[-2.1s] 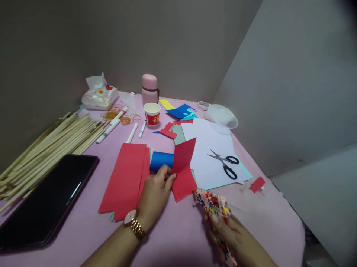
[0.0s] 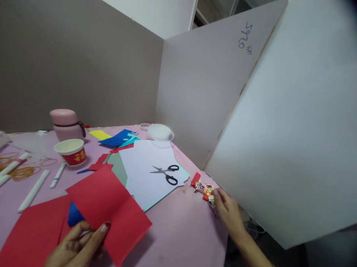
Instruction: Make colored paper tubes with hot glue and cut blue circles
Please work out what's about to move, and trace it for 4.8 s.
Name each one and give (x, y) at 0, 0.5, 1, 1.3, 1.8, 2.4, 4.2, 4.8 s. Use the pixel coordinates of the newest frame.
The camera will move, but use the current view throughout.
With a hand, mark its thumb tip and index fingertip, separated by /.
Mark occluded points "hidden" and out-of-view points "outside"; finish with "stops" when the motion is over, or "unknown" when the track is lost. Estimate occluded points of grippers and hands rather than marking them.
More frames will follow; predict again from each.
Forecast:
red paper strip: (123, 218) (129, 225) (126, 229) (140, 240) (148, 233) (142, 218) (119, 229) (130, 238)
right hand: (209, 192)/(207, 201) (150, 211)/(139, 228) outside/(152, 230) (160, 196)/(153, 197) (158, 194)/(161, 197) (155, 199)/(158, 201) (159, 218)/(145, 206) (149, 223)/(148, 205)

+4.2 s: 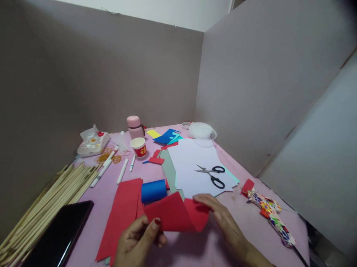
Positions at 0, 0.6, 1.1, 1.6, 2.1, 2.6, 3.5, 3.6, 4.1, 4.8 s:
red paper strip: (177, 214) (186, 224) (187, 227) (183, 223) (175, 226) (178, 223) (179, 222) stops
left hand: (163, 217)/(161, 236) (151, 219)/(169, 213) (174, 227)/(168, 211) (171, 223)/(161, 206) (165, 217)/(154, 210) (167, 221)/(156, 211) (169, 220)/(157, 211) (170, 219)/(157, 210) (170, 218)/(158, 211) (171, 217)/(160, 211)
right hand: (211, 215)/(195, 199) (202, 217)/(197, 198) (200, 221)/(197, 224) (195, 232)/(191, 240) (190, 242)/(189, 249) (191, 230)/(197, 243) (191, 226)/(197, 240) (191, 226)/(197, 239) (190, 224)/(196, 237) (190, 224)/(196, 227)

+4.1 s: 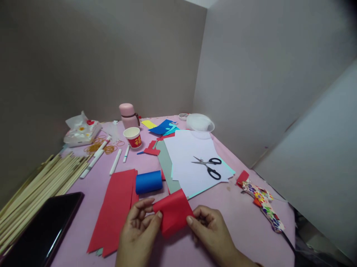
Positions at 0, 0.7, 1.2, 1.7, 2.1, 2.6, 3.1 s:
red paper strip: (174, 212) (174, 210) (175, 211) (178, 211) (179, 210) (179, 209) (184, 203)
left hand: (165, 210)/(152, 202) (166, 209)/(155, 203) (167, 209)/(157, 205) (169, 212)/(165, 207) (167, 214)/(170, 209) (173, 221)/(169, 201) (171, 216)/(165, 196)
right hand: (186, 215)/(190, 226) (186, 214)/(191, 217) (187, 213)/(194, 221) (189, 212)/(194, 222) (191, 210)/(195, 220) (190, 209)/(194, 219) (193, 207)/(192, 215)

